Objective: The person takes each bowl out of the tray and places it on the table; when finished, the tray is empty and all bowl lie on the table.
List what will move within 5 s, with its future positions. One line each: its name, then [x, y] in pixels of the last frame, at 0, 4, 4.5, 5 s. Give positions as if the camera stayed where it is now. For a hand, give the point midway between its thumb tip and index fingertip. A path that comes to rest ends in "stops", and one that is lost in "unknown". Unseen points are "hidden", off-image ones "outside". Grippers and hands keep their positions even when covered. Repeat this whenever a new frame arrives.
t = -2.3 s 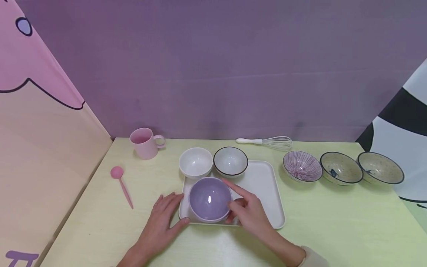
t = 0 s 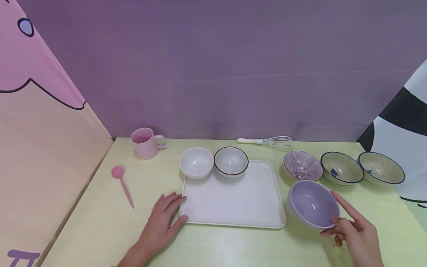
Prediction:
plain purple bowl: [313, 205] hidden [403, 207] [403, 207]

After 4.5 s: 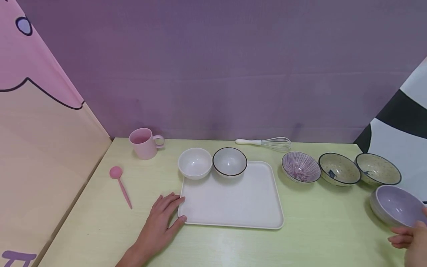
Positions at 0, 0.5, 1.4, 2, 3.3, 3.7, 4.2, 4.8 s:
white bowl with dark rim: [230, 162] [230, 162] [230, 162] [230, 162] [230, 162] [230, 163] [235, 165] [253, 173]
right hand: [414, 208] [372, 191] [289, 179] [264, 170] [249, 159] [250, 160] [256, 162] [274, 170]

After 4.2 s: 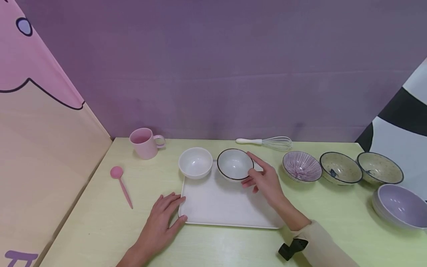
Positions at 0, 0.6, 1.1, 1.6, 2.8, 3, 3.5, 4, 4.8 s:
white bowl with dark rim: [236, 165] [254, 173] [271, 186] [291, 199] [335, 208] [341, 208] [350, 208] [355, 206] [356, 206]
right hand: [257, 162] [275, 169] [291, 181] [310, 193] [356, 205] [362, 205] [373, 208] [380, 208] [382, 208]

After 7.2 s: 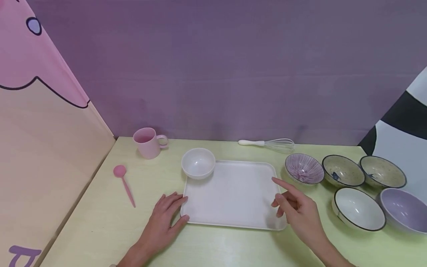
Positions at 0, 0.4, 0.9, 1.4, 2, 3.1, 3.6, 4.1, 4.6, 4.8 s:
plain white bowl: [199, 164] [199, 164] [199, 164] [199, 164] [199, 164] [199, 163] [200, 165] [206, 162] [224, 165] [232, 168]
right hand: [280, 185] [263, 178] [249, 172] [240, 165] [230, 160] [218, 157] [221, 159] [229, 158] [245, 160] [254, 164]

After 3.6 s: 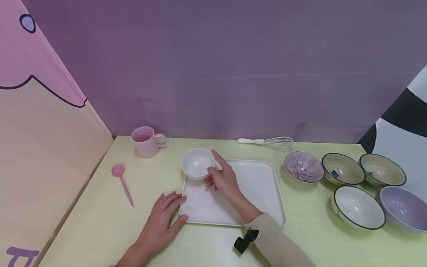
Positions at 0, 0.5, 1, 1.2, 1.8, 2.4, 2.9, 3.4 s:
plain white bowl: [199, 164] [205, 161] [223, 164] [232, 167] [256, 180] [283, 196] [302, 202] hidden
right hand: [220, 158] [228, 157] [245, 159] [253, 163] [278, 174] [303, 189] [321, 197] unknown

